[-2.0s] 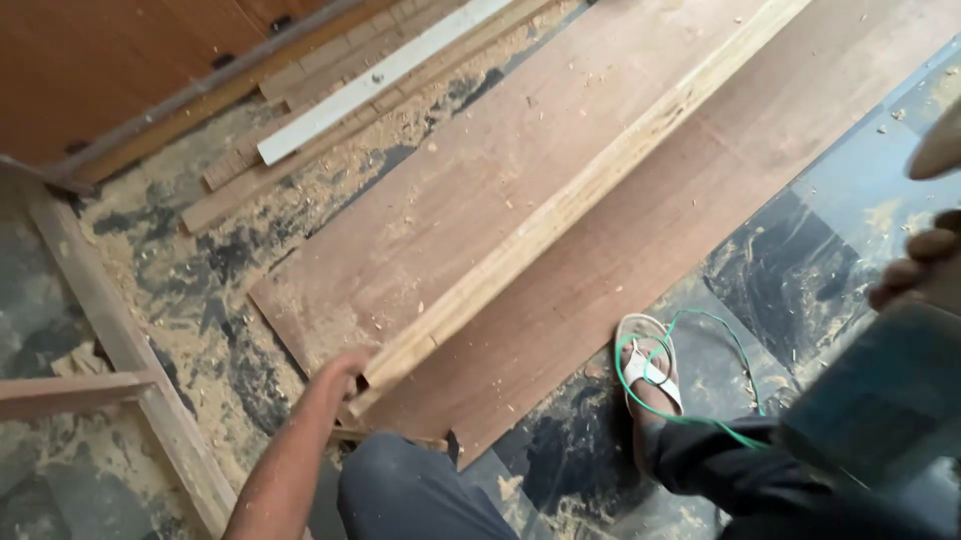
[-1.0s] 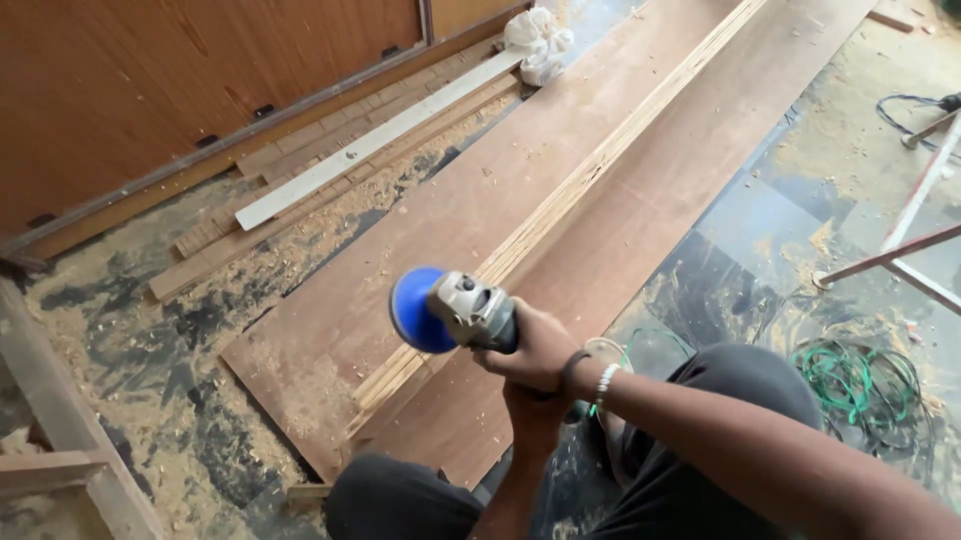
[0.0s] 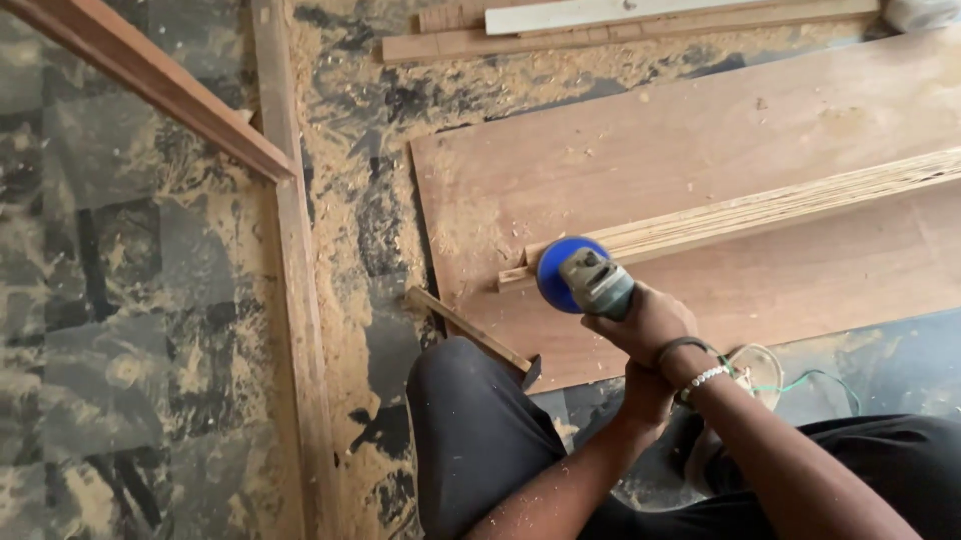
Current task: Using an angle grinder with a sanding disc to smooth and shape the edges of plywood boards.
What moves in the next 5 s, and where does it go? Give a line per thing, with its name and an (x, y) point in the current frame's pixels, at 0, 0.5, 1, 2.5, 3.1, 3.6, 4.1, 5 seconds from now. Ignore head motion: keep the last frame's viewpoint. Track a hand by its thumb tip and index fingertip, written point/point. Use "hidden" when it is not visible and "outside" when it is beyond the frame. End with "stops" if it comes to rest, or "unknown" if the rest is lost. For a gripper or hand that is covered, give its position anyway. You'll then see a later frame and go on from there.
angle grinder with blue sanding disc: (598, 287) (580, 290) (584, 286) (649, 279) (685, 259) (701, 256) (710, 242) (820, 324)
left hand: (692, 360)/(683, 342) (672, 360)/(669, 345) (674, 350)/(668, 336) (713, 360)/(707, 346) (715, 364)/(713, 356) (713, 363)/(713, 355) (720, 346)/(719, 342) (756, 383)/(743, 336)
right hand: (586, 320)/(620, 304) (570, 326)/(603, 309) (574, 324)/(607, 303) (632, 306)/(665, 302) (659, 281)/(692, 291) (670, 273)/(699, 289) (679, 258)/(708, 281) (835, 334)/(786, 316)

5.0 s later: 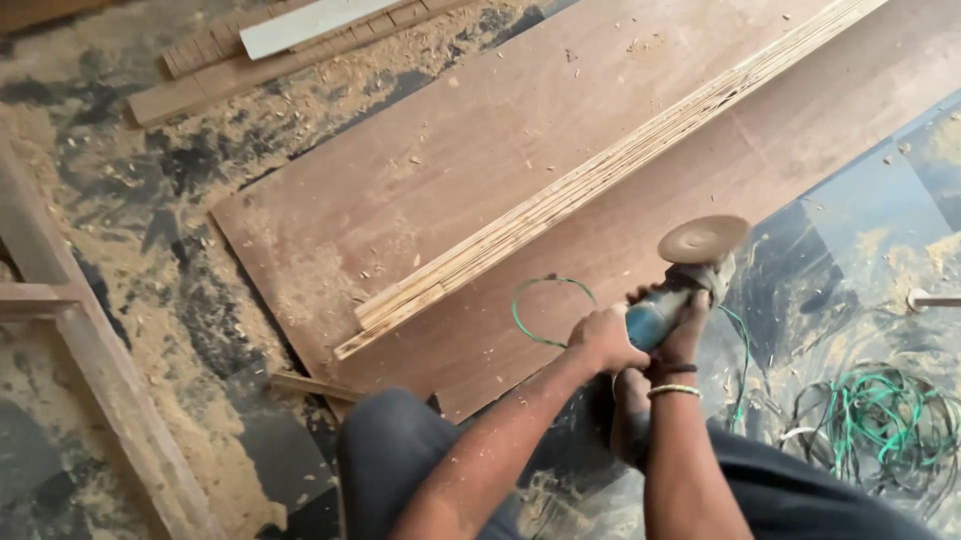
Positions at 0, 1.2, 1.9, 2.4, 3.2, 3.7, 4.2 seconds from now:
angle grinder with blue sanding disc: (683, 285) hidden (635, 235) stops
wooden-handled hammer: (333, 391) (333, 418) (402, 292) (396, 276) (306, 261) (270, 270) (310, 268)
left hand: (646, 362)/(623, 311) (408, 417)/(409, 402) (340, 325)/(314, 289) (358, 371)/(349, 358) (320, 361)/(353, 353) (320, 357)/(346, 348) (331, 358)/(359, 348)
right hand: (701, 287)/(655, 278) (443, 347)/(437, 344) (465, 306)/(472, 301) (450, 290)/(455, 264) (373, 242)/(387, 233) (339, 241)/(354, 240) (354, 230)/(362, 218)

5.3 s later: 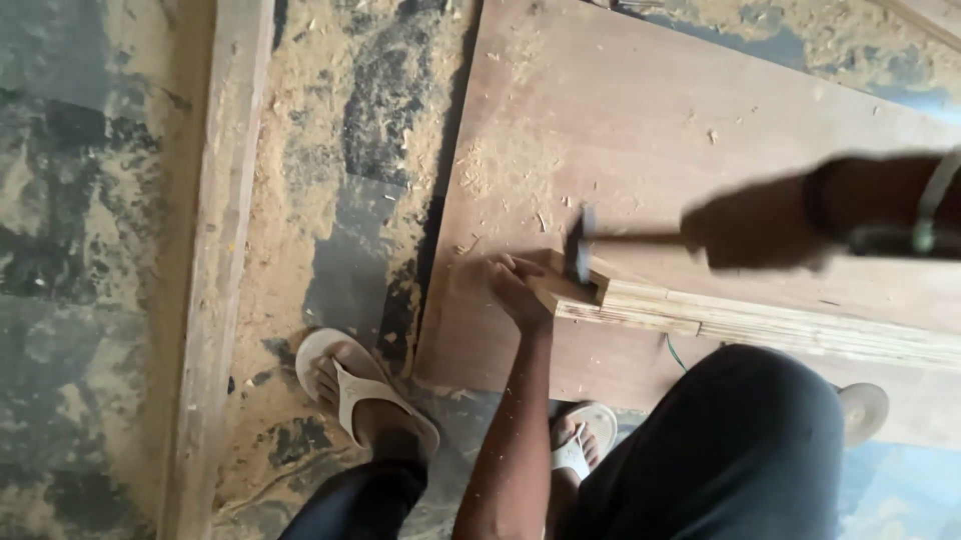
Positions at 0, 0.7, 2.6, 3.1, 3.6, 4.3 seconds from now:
wooden-handled hammer: (649, 240) (666, 192) hidden hidden hidden (673, 408)
right hand: (699, 211)/(701, 204) (710, 259)/(695, 260) unknown

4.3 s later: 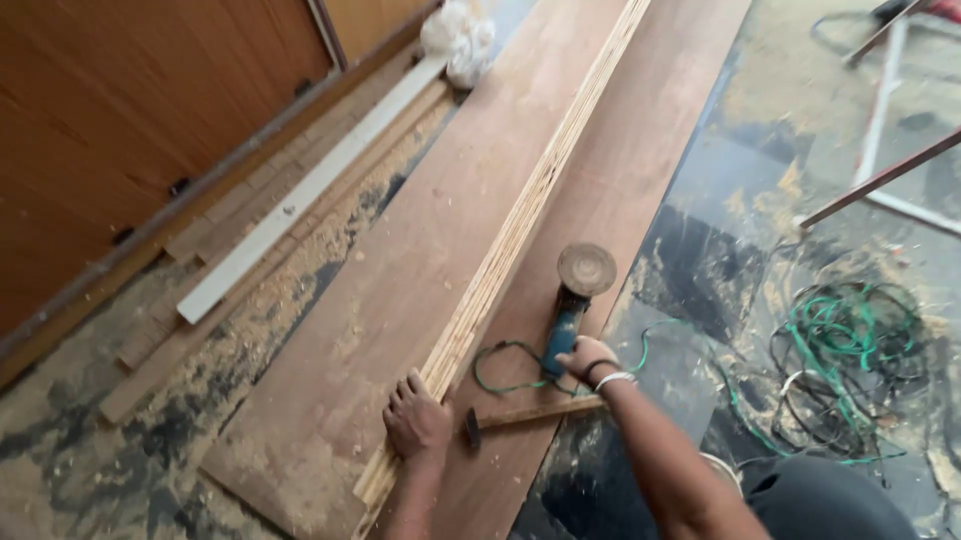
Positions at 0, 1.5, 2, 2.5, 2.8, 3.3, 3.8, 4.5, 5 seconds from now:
angle grinder with blue sanding disc: (574, 303) (574, 303) (572, 301) (607, 308) (626, 264) (582, 236) (521, 274) stops
wooden-handled hammer: (533, 413) (690, 53) outside hidden hidden hidden hidden hidden hidden
left hand: (452, 385)/(411, 372) (461, 409)/(404, 384) (592, 351)/(557, 315) (630, 358)/(605, 330) (650, 342)/(614, 319) (674, 333)/(632, 302) (640, 310)/(605, 272) (611, 354)/(577, 305) (606, 343)/(559, 314)
right hand: (558, 362)/(572, 355) (707, 133)/(694, 142) (588, 336)/(591, 340) (626, 299)/(599, 303) (640, 264)/(616, 263) (583, 256)/(582, 247) (537, 297)/(538, 265) (551, 293)/(559, 269) (541, 298)/(552, 273)

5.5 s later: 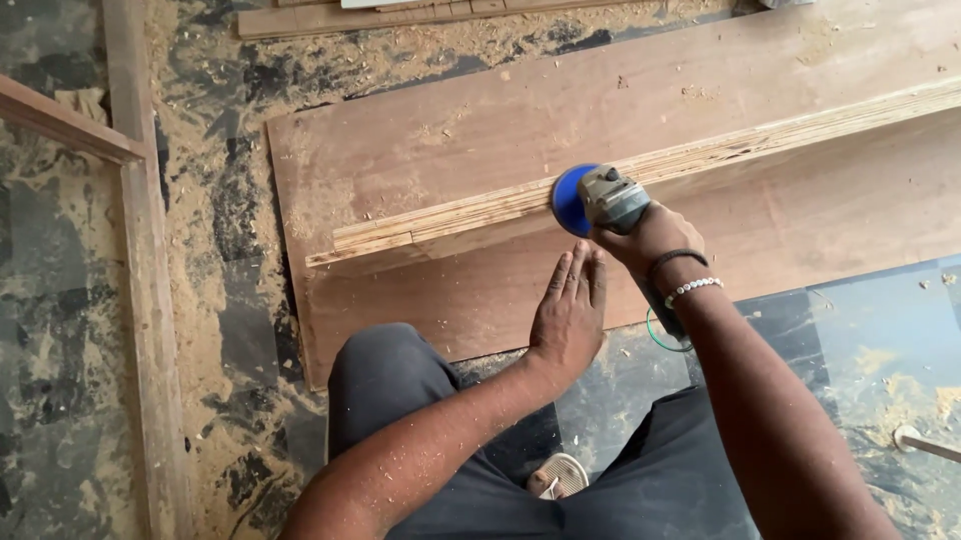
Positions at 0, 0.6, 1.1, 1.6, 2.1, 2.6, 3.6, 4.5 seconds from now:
angle grinder with blue sanding disc: (611, 204) (570, 217) (597, 220) (595, 217) (541, 215) (594, 218) (597, 207) (583, 184)
left hand: (602, 320)/(594, 251) (655, 311)/(648, 287) (650, 308)/(650, 299) (651, 301)/(651, 294) (735, 276)/(736, 256) (635, 307)/(633, 296) (645, 286)/(642, 281) (669, 294)/(662, 291)
right hand: (593, 234)/(629, 230) (554, 253)/(591, 248) (571, 251)/(610, 258) (569, 250)/(607, 254) (528, 246)/(567, 236) (565, 249)/(603, 254) (571, 232)/(607, 243) (572, 214)/(613, 212)

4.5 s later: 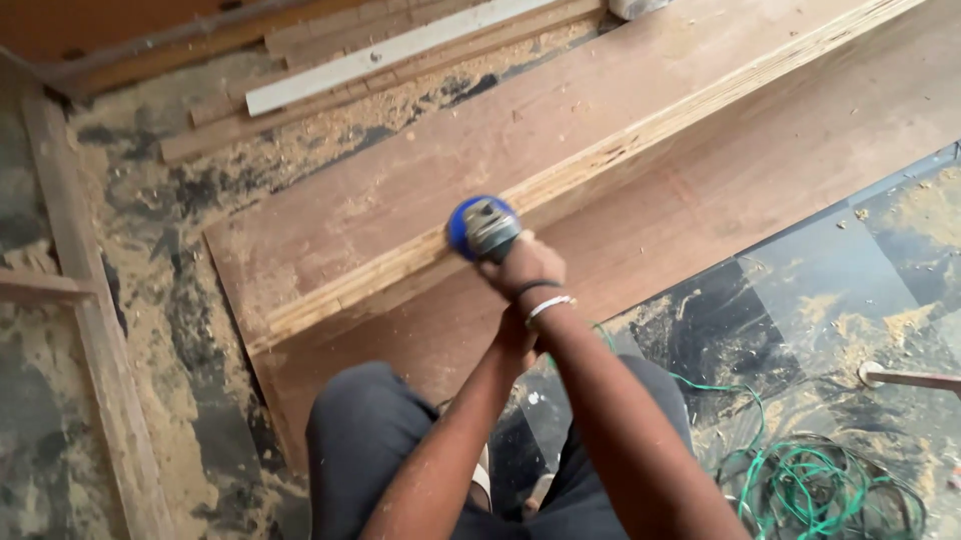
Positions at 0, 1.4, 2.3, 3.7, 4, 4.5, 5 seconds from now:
angle grinder with blue sanding disc: (491, 233) (560, 205) (582, 206) (622, 199) (594, 213) (606, 227) (606, 212)
left hand: (601, 311)/(597, 308) (623, 284)/(624, 280) (624, 297)/(632, 292) (660, 284)/(662, 281) (652, 276)/(658, 274) (681, 277)/(679, 273) (668, 280)/(665, 278)
right hand: (480, 266)/(520, 253) (538, 229)/(584, 230) (554, 229)/(593, 240) (600, 226)/(643, 227) (594, 240)/(634, 229) (615, 254)/(652, 239) (606, 238)/(641, 234)

